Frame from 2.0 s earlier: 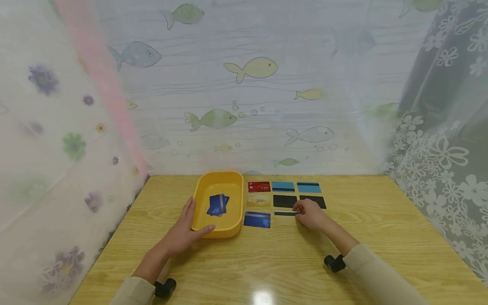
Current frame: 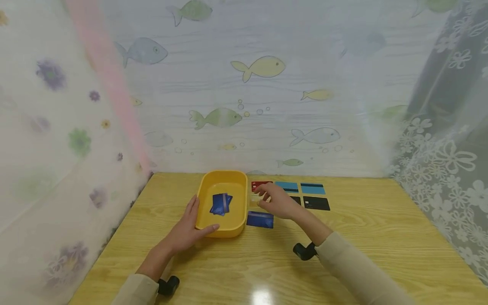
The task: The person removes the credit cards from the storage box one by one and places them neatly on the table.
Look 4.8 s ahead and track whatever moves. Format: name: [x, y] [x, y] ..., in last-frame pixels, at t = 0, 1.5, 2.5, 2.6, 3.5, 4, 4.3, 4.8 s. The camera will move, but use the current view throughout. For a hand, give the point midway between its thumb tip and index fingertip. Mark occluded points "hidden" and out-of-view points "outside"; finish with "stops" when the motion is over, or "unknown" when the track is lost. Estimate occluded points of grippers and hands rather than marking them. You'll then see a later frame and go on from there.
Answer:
blue card with silver stripe: [220, 202] [220, 202] [219, 201] [219, 201] [215, 212] stops
right hand: [254, 199] [217, 199] [217, 202] [217, 202] [216, 204] [214, 206] [212, 200] [213, 199]

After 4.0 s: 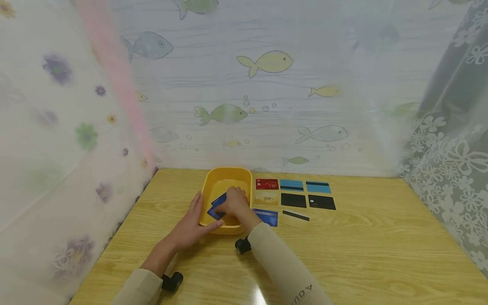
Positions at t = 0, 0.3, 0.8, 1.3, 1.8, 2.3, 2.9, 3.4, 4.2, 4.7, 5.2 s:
blue card with silver stripe: [218, 210] [218, 208] [219, 208] [222, 203] [237, 204] [246, 204] [275, 208] [298, 216] [326, 222] [331, 220] [330, 221]
right hand: [218, 203] [217, 197] [217, 196] [224, 190] [241, 193] [253, 197] [283, 203] [305, 212] [333, 217] stops

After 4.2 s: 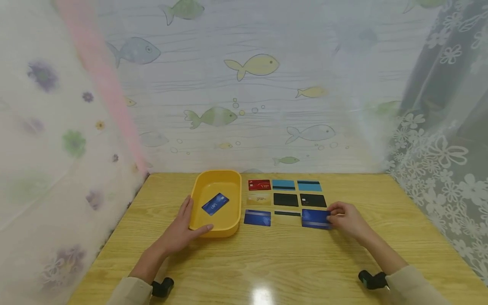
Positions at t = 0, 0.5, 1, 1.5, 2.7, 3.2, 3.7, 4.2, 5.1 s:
right hand: [324, 215] [328, 213] [325, 213] [325, 213] [323, 209] [293, 203] [254, 200] [234, 202] [211, 202]

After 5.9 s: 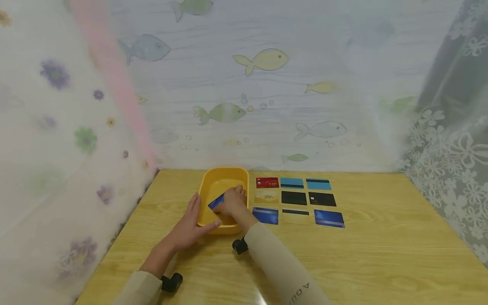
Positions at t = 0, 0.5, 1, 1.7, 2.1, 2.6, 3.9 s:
blue VIP card: [220, 201] [218, 202] [218, 203] [216, 197] [215, 193] [230, 196] [284, 222]
right hand: [220, 203] [221, 194] [218, 193] [216, 187] [217, 184] [235, 189] [291, 216]

